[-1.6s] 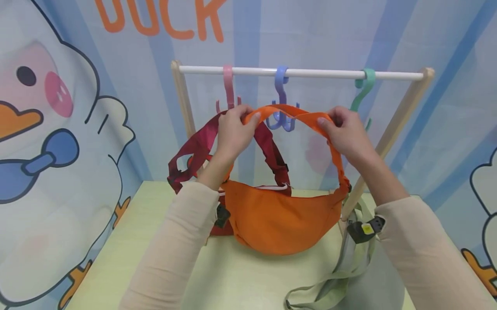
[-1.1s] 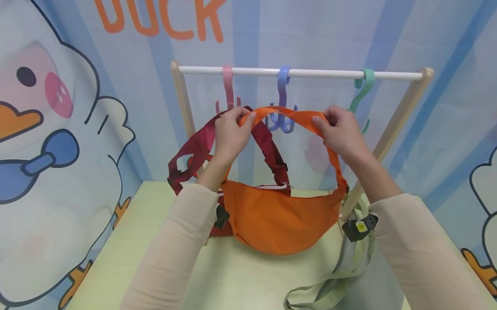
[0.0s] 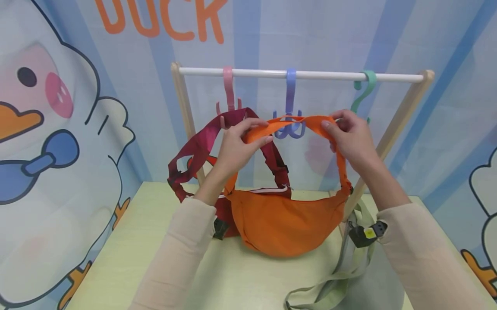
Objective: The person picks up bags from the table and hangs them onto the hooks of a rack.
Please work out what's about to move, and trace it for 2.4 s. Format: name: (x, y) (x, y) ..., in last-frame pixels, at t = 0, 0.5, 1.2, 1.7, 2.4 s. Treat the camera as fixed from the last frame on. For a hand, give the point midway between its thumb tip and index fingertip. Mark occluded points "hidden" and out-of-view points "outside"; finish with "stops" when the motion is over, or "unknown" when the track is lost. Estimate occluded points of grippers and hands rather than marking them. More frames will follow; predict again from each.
left hand: (267, 133) (266, 122) (265, 123) (265, 126) (266, 128)

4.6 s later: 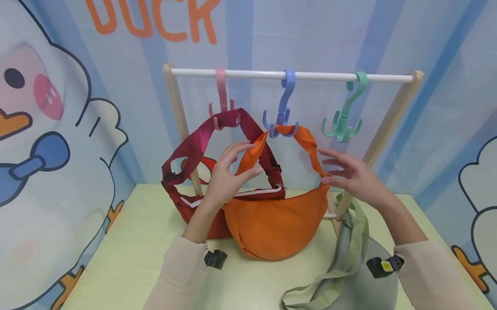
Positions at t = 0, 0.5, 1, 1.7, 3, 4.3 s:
gray bag with green strap: (366, 281) (366, 281) (366, 281) (366, 281) (363, 286) (351, 286)
left hand: (257, 157) (262, 163) (283, 195) (309, 245) (322, 282) (302, 245)
right hand: (314, 165) (323, 173) (333, 194) (345, 234) (343, 254) (354, 249)

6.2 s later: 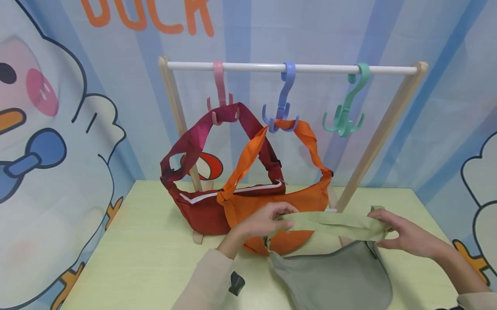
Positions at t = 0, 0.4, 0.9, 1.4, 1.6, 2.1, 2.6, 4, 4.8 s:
gray bag with green strap: (336, 279) (335, 278) (332, 274) (324, 260) (320, 242) (315, 218) (311, 222) (323, 223) (320, 217)
left hand: (292, 216) (295, 213) (298, 197) (303, 171) (305, 160) (304, 140) (302, 142) (304, 144) (299, 152)
right hand: (359, 223) (362, 218) (366, 200) (376, 167) (379, 153) (384, 134) (380, 139) (392, 137) (399, 148)

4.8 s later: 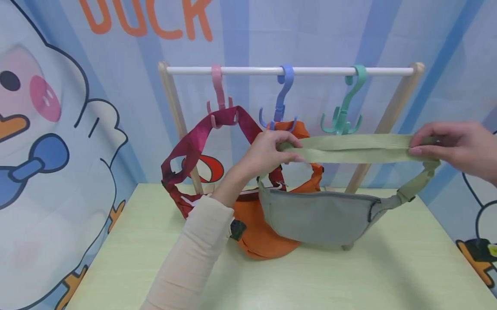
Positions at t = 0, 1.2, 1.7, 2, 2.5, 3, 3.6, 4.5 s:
gray bag with green strap: (320, 218) (322, 207) (319, 206) (324, 205) (320, 206) (315, 210) (316, 210) (319, 223)
left hand: (298, 154) (300, 128) (299, 124) (299, 121) (300, 124) (301, 127) (305, 129) (306, 140)
right hand: (398, 148) (396, 113) (396, 106) (393, 101) (386, 101) (377, 108) (376, 109) (376, 127)

